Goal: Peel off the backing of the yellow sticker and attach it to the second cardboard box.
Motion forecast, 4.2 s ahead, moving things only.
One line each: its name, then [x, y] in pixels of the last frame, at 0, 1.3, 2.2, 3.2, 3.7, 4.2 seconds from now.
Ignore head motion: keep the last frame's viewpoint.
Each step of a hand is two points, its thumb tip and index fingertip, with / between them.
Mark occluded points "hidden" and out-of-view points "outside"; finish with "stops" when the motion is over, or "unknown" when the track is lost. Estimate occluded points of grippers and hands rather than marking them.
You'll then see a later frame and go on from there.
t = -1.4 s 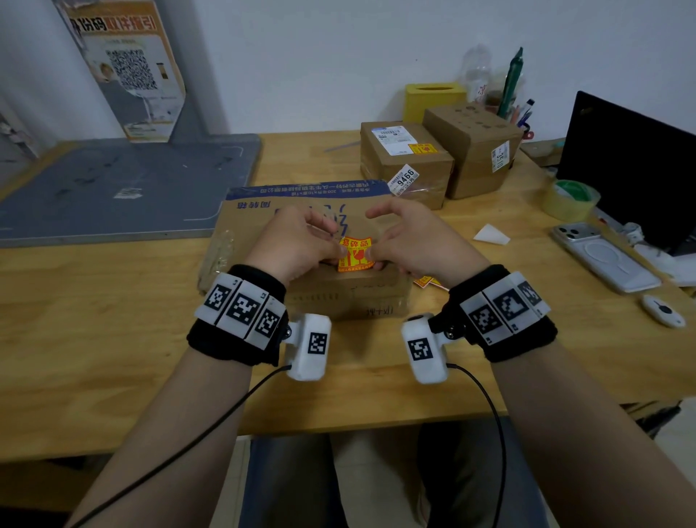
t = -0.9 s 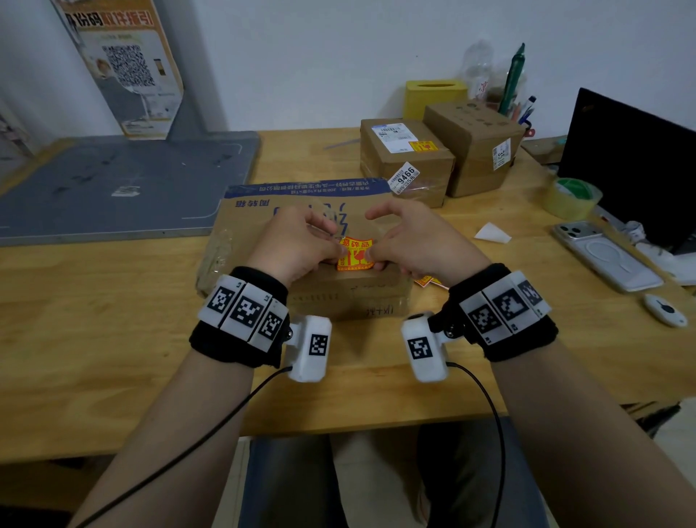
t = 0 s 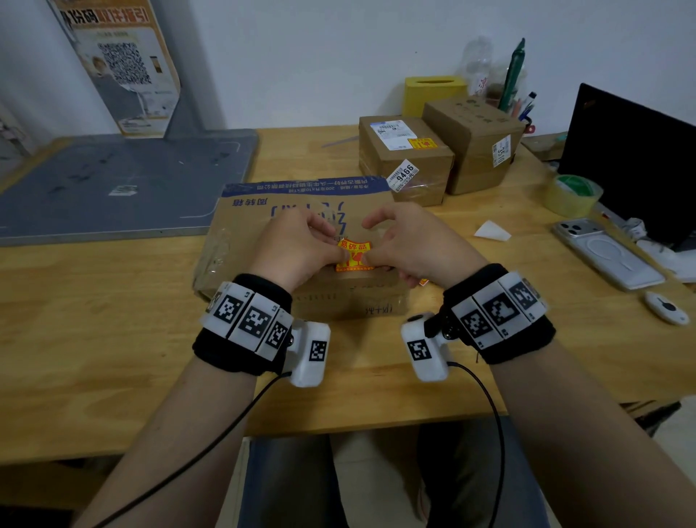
yellow fragile sticker: [355, 255] [343, 264] [353, 262] stops
left hand: [352, 253]/[337, 235] [332, 254]/[328, 248] [330, 250]/[333, 246] [332, 247]/[335, 246] [332, 245]/[336, 246] [340, 256]/[343, 245]
right hand: [361, 258]/[362, 225] [347, 249]/[330, 249] [356, 260]/[344, 265] [374, 257]/[371, 262] [372, 261]/[365, 265] [364, 262]/[358, 274]

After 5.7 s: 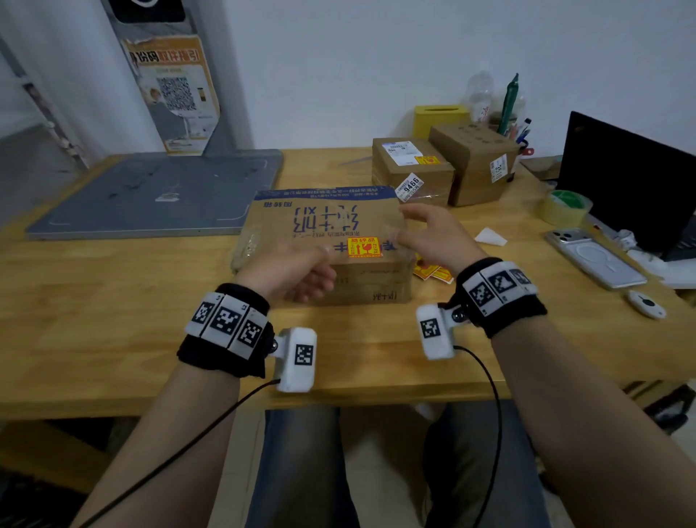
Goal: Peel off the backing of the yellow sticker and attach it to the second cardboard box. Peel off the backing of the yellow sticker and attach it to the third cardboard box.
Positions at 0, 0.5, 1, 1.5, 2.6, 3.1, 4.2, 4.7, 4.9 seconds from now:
large cardboard box with blue stripe: [324, 240] [317, 230] [317, 159] [330, 174] [329, 160] stops
small cardboard box with black lettering: [476, 162] [476, 162] [476, 162] [476, 162] [480, 154] [489, 80] [348, 247] [360, 194] [360, 194]
left hand: [330, 248]/[333, 275] [319, 230]/[321, 253] [306, 201]/[302, 195] [314, 171]/[318, 171] [477, 136]/[468, 138] [464, 86]/[469, 89] [337, 197]/[333, 194] [351, 171]/[359, 170] [364, 163]/[373, 162]
right hand: [391, 230]/[396, 205] [376, 246]/[390, 210] [333, 229]/[341, 202] [353, 196]/[351, 191] [504, 145]/[508, 147] [534, 81]/[550, 78] [380, 210]/[379, 199] [415, 229]/[412, 223] [414, 267]/[436, 261]

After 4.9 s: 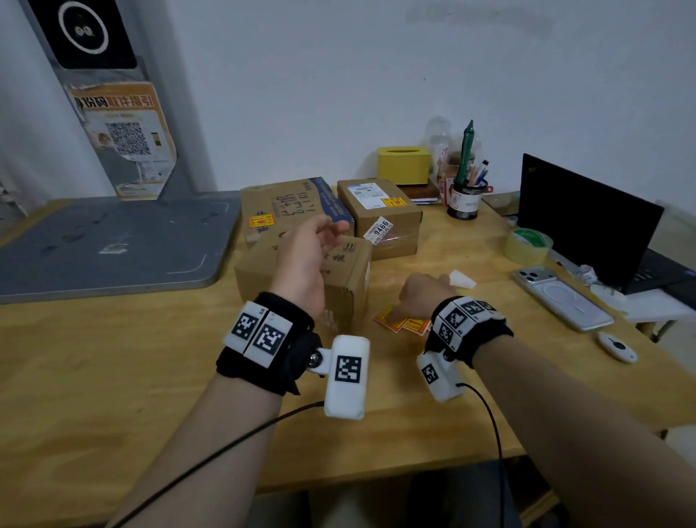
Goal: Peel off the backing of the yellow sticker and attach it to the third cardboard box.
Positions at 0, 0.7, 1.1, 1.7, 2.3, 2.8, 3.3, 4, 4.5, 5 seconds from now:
yellow fragile sticker: [389, 319] [400, 242] [394, 186] [380, 192] [421, 225] [406, 229] [374, 186] [361, 177] stops
yellow fragile sticker: hidden hidden hidden hidden [426, 221] [435, 265] hidden hidden hidden hidden
left hand: [323, 220]/[333, 219] [324, 213]/[334, 214] [354, 183]/[364, 190] [362, 198]/[367, 202] [399, 226]/[401, 234] [390, 226]/[389, 233] [351, 190]/[358, 194] [336, 185]/[344, 186] stops
right hand: [385, 318]/[407, 309] [398, 239]/[398, 232] [390, 180]/[387, 170] [381, 188]/[380, 178] [435, 208]/[434, 216] [439, 245]/[440, 246] [371, 190]/[380, 171] [361, 180]/[366, 161] stops

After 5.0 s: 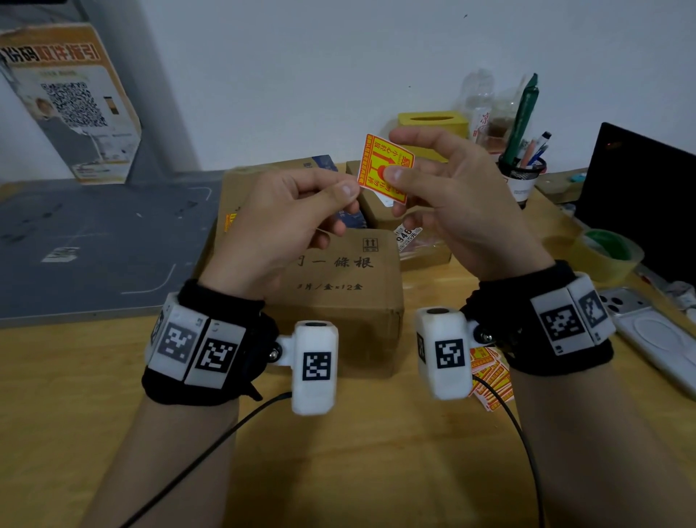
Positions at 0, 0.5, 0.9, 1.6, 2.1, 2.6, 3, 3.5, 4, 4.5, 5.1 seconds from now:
yellow fragile sticker: [385, 169] [378, 173] [375, 173] [381, 169] [365, 173] [364, 193] [374, 169] [370, 179] [384, 170] [441, 160] [514, 173]
white sticker backing paper: hidden hidden hidden hidden hidden hidden [358, 176] [356, 179] [364, 180] [391, 187] [477, 419]
left hand: [348, 187]/[360, 189] [348, 184]/[360, 187] [340, 183]/[355, 183] [347, 184]/[359, 184] [343, 184]/[357, 187] [350, 185]/[364, 188] [340, 181]/[351, 190] [343, 191]/[357, 184] [347, 180]/[355, 187] [371, 194]/[376, 204] [478, 272]/[468, 283]
right hand: [384, 171]/[390, 143] [376, 181]/[376, 150] [376, 179]/[377, 149] [380, 175]/[381, 147] [367, 183]/[373, 179] [368, 176]/[361, 186] [393, 157]/[388, 167] [388, 167]/[381, 172] [402, 158]/[396, 162] [474, 143]/[464, 151] [560, 166]/[549, 171]

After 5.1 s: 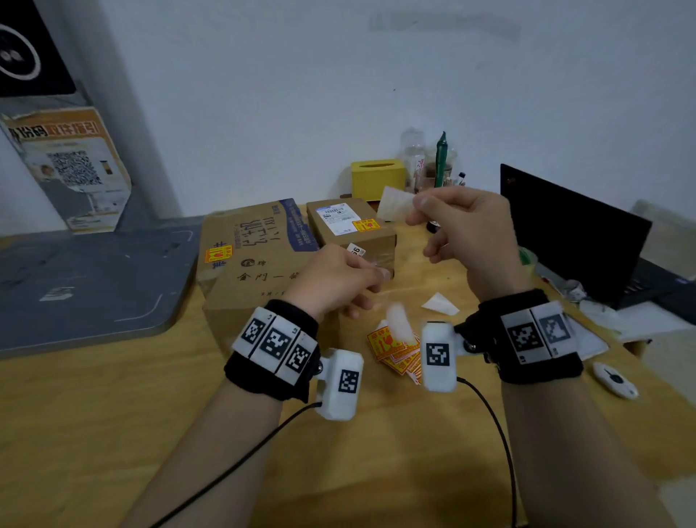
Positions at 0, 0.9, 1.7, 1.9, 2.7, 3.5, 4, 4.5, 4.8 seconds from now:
yellow fragile sticker: [396, 205] [293, 239] [295, 269] [297, 274] [299, 276] [298, 277] [297, 277] [296, 283] [291, 285]
left hand: [386, 272]/[383, 282] [269, 237]/[273, 244] [273, 264]/[270, 259] [278, 272]/[272, 261] [283, 276]/[276, 266] [289, 280]/[280, 270] [290, 282]/[278, 276] [287, 282]/[275, 277] [273, 284]/[265, 268]
right hand: [421, 199]/[416, 202] [313, 230]/[321, 253] [302, 258]/[308, 272] [303, 263]/[309, 273] [306, 269]/[316, 280] [301, 271]/[314, 286] [300, 280]/[314, 286] [314, 274]/[333, 256] [297, 260]/[282, 292]

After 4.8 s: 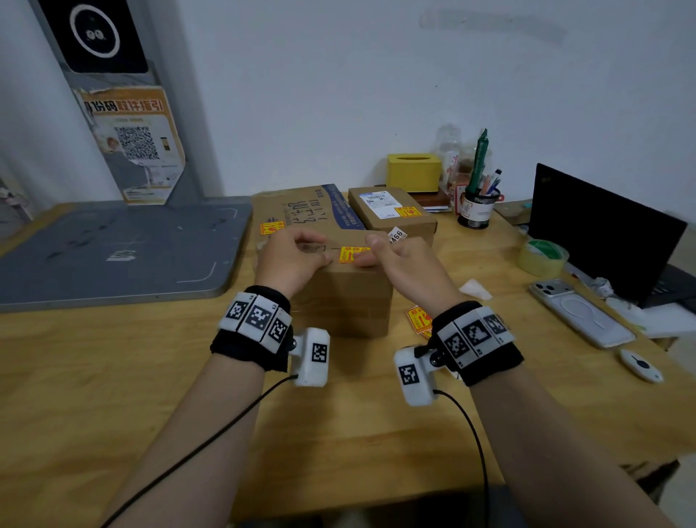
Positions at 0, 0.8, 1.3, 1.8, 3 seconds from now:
small cardboard box with black lettering: [331, 282] [331, 282] [331, 282] [331, 282] [343, 274]
yellow fragile sticker: [353, 255] [355, 260] [359, 258] [361, 258] [364, 245]
left hand: [335, 253]/[329, 239] [337, 260]/[335, 246] [336, 261]/[337, 246] [334, 260]/[337, 244] [320, 257]/[293, 241]
right hand: [366, 230]/[348, 260] [354, 243]/[349, 260] [361, 245]/[365, 268] [374, 253]/[392, 281] [381, 259]/[386, 236]

